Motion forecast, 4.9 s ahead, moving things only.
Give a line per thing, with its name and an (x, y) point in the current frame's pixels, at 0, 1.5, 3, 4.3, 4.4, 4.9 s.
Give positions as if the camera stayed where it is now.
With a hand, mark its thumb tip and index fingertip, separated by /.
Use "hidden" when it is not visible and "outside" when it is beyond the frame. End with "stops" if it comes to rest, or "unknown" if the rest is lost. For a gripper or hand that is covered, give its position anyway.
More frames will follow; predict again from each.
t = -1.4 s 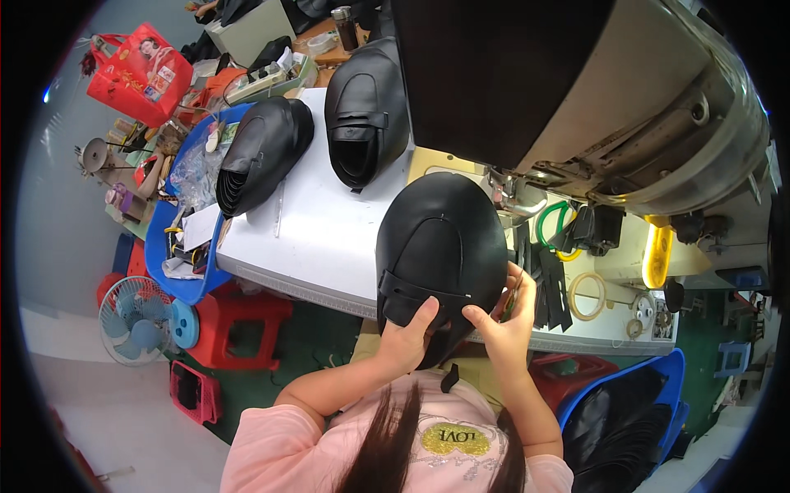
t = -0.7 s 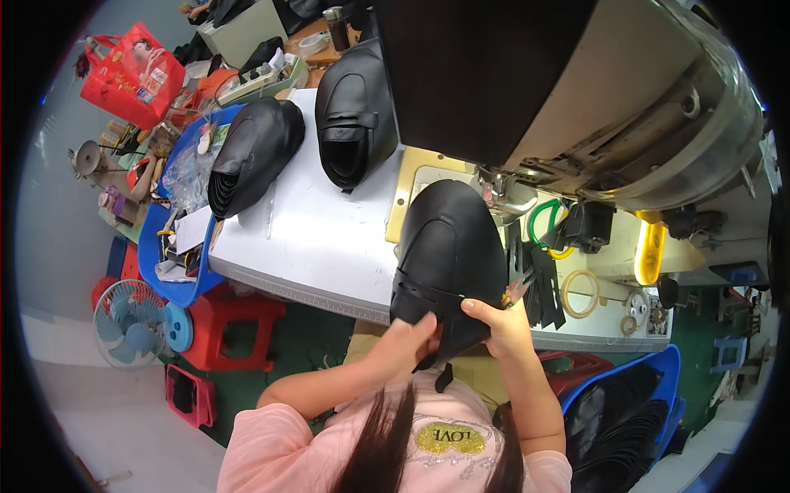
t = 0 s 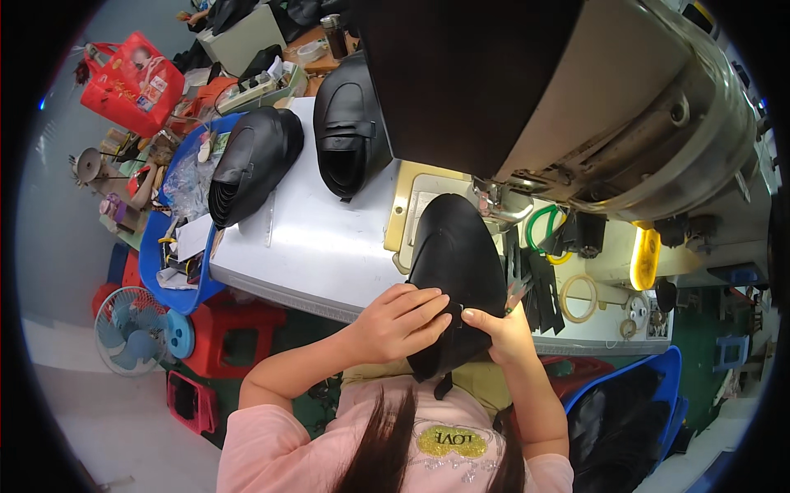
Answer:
black leather shoe upper: (457, 274) (497, 247) (491, 240) (496, 245) stops
small thread snips: (516, 293) (541, 246) hidden hidden hidden hidden
left hand: (429, 328)/(444, 318) (462, 228)/(481, 213) (462, 195)/(468, 196) (467, 213)/(475, 207) stops
right hand: (464, 315)/(472, 277) (516, 243)/(515, 235) unknown

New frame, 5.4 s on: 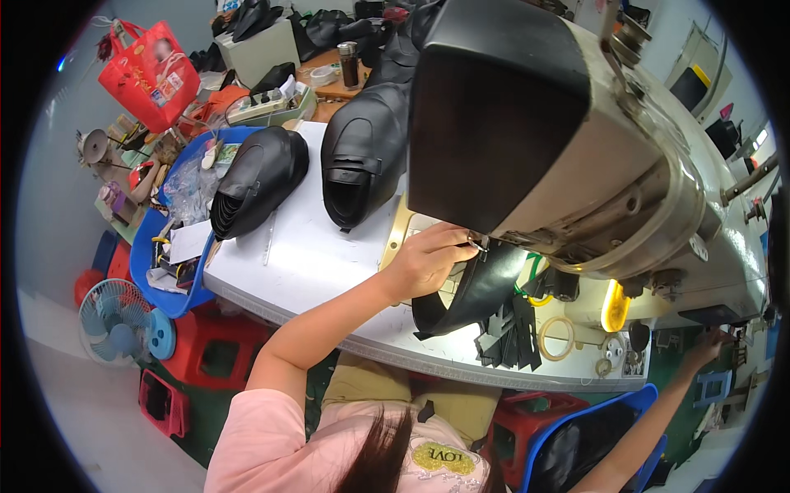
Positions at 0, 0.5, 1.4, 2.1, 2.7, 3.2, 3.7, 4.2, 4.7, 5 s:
black leather shoe upper: (481, 286) (487, 286) (342, 310) (335, 165) (356, 158) stops
black leather shoe upper: (260, 177) (260, 177) (260, 177) (260, 177) (260, 177) (259, 177) (300, 273) (428, 295) (419, 302) (418, 304)
black leather strap: hidden hidden hidden hidden hidden hidden (497, 338) (434, 355) (429, 351) (429, 351)
small thread snips: hidden hidden (431, 290) (488, 316) (522, 330) (531, 333) (521, 332) (487, 355) (473, 328) (482, 335)
left hand: (457, 252)/(472, 250) (451, 246)/(464, 242) (357, 274)/(361, 257) (367, 253)/(353, 216) (315, 219)/(298, 193) (213, 187)/(217, 186) (255, 283)/(265, 261) (429, 321)/(433, 329) (433, 332)/(441, 335) (440, 341)/(443, 331)
right hand: (719, 330)/(722, 323) (626, 342)/(630, 332) (431, 293)/(446, 290) (480, 320)/(493, 316) (508, 330)/(524, 319) (519, 326)/(523, 331) (514, 324)/(522, 325) (468, 348)/(468, 342) (454, 328)/(462, 329) (463, 330)/(480, 325)

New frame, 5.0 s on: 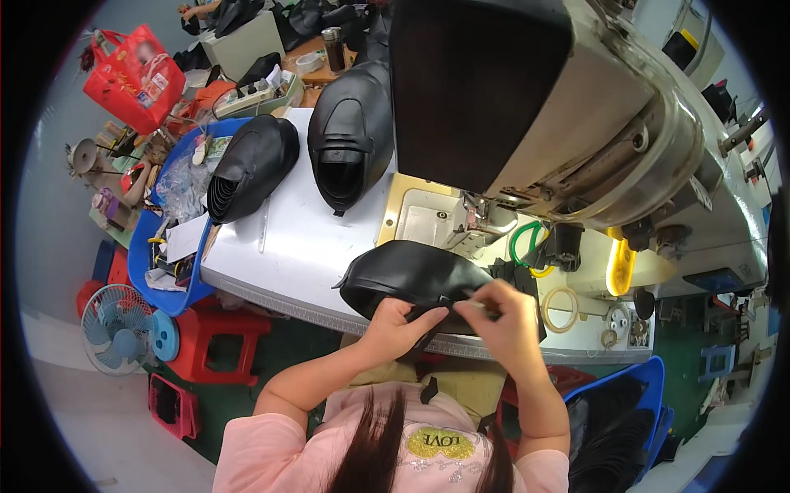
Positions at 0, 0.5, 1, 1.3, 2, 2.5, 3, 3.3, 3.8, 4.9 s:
black leather shoe upper: (417, 279) (432, 277) (425, 257) (456, 272) (451, 269) (464, 270) (452, 273) (454, 267) hidden hidden
black leather strap: (431, 327) (426, 305) (415, 297) (414, 281) (419, 225) (432, 232) (423, 226) hidden hidden hidden
small thread snips: (484, 307) (494, 275) (493, 269) (514, 253) (520, 258) (522, 258) (523, 256) (522, 251) hidden (646, 326)
left hand: (442, 316)/(444, 305) (440, 303)/(444, 286) (434, 291)/(435, 277) (450, 264)/(449, 259) (476, 196)/(471, 182) (470, 218)/(465, 200) (470, 222)/(470, 201) unknown
right hand: (465, 303)/(481, 297) (457, 302)/(460, 289) (450, 290)/(449, 266) (472, 267)/(482, 245) (483, 250)/(505, 229) (487, 250)/(498, 236) (484, 250)/(502, 237) (494, 242)/(504, 238) (758, 298)/(760, 295) (645, 318)/(644, 302)

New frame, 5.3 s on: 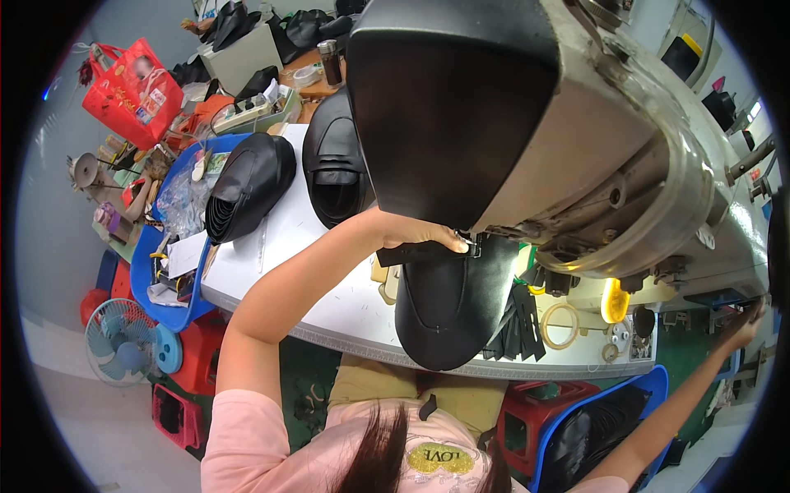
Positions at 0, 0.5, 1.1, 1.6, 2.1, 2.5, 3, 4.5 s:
black leather shoe upper: (451, 302) (450, 300) (467, 300) (405, 309) (438, 312) (402, 293) (414, 295) (442, 319)
black leather strap: (420, 251) (419, 248) (412, 294) (423, 336) (406, 357) (397, 343) (407, 343) (436, 349)
small thread snips: hidden hidden hidden (435, 358) (524, 320) (501, 330) (474, 341) (495, 320)
left hand: (463, 249)/(473, 222) (461, 239)/(472, 214) (445, 275)/(458, 249) (405, 348)/(386, 345) (395, 335)/(416, 320) (382, 326)/(410, 320) (400, 335)/(419, 320) (421, 358)/(432, 349)
right hand: (756, 303)/(755, 300) (766, 297)/(763, 290) (583, 338)/(577, 321) (428, 362)/(436, 355) (490, 314)/(496, 309) (464, 345)/(462, 348) (449, 340)/(453, 348) (451, 344)/(451, 315)

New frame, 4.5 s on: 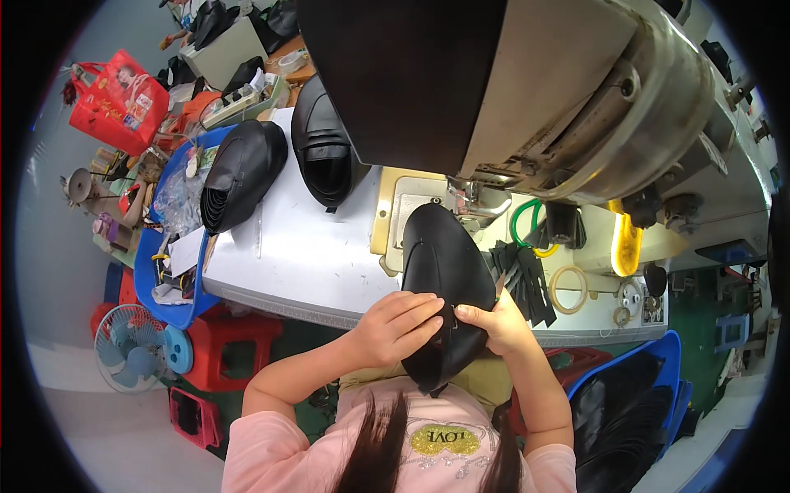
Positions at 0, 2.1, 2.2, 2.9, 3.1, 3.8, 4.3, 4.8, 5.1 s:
black leather shoe upper: (446, 286) (472, 255) (472, 253) (471, 244) stops
left hand: (427, 330)/(437, 319) (450, 214)/(457, 206) (447, 209)/(455, 203) (436, 201)/(442, 199) (441, 205)/(447, 198) (443, 207)/(445, 201) (452, 219)/(459, 208) (449, 216)/(458, 204) (451, 207)/(453, 201)
right hand: (456, 312)/(455, 282) (509, 239)/(519, 248) (509, 236)/(518, 245) unknown

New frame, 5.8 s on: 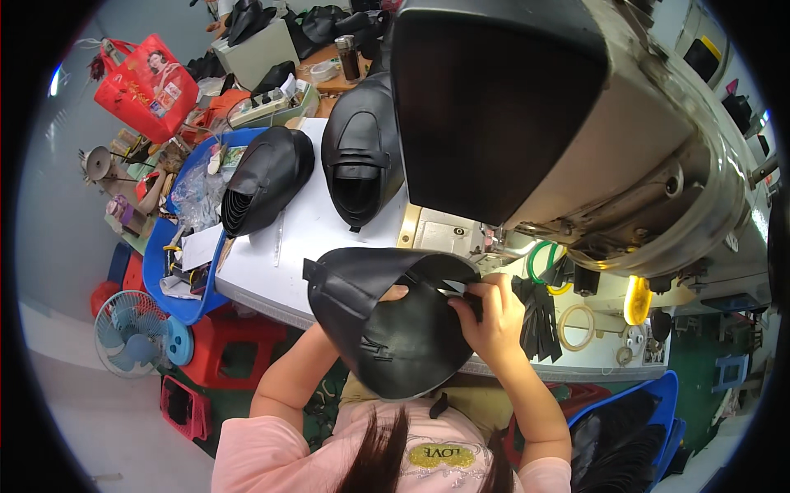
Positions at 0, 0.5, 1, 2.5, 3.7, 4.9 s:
black leather shoe upper: (393, 314) (389, 300) (392, 309) (364, 166) (438, 291) (439, 303)
black leather strap: hidden hidden hidden (363, 183) (436, 339) (440, 345)
small thread snips: (459, 291) (462, 281) (441, 288) (548, 339) (524, 298) (518, 298)
left hand: (402, 290)/(406, 276) (397, 273)/(405, 260) (402, 283)/(404, 269) (369, 232)/(329, 201) (380, 304)/(408, 285) (385, 315)/(414, 292)
right hand: (456, 300)/(473, 290) (450, 289)/(472, 279) (437, 294)/(458, 284) (543, 338)/(550, 338) (492, 316)/(482, 282) (494, 317)/(477, 284)

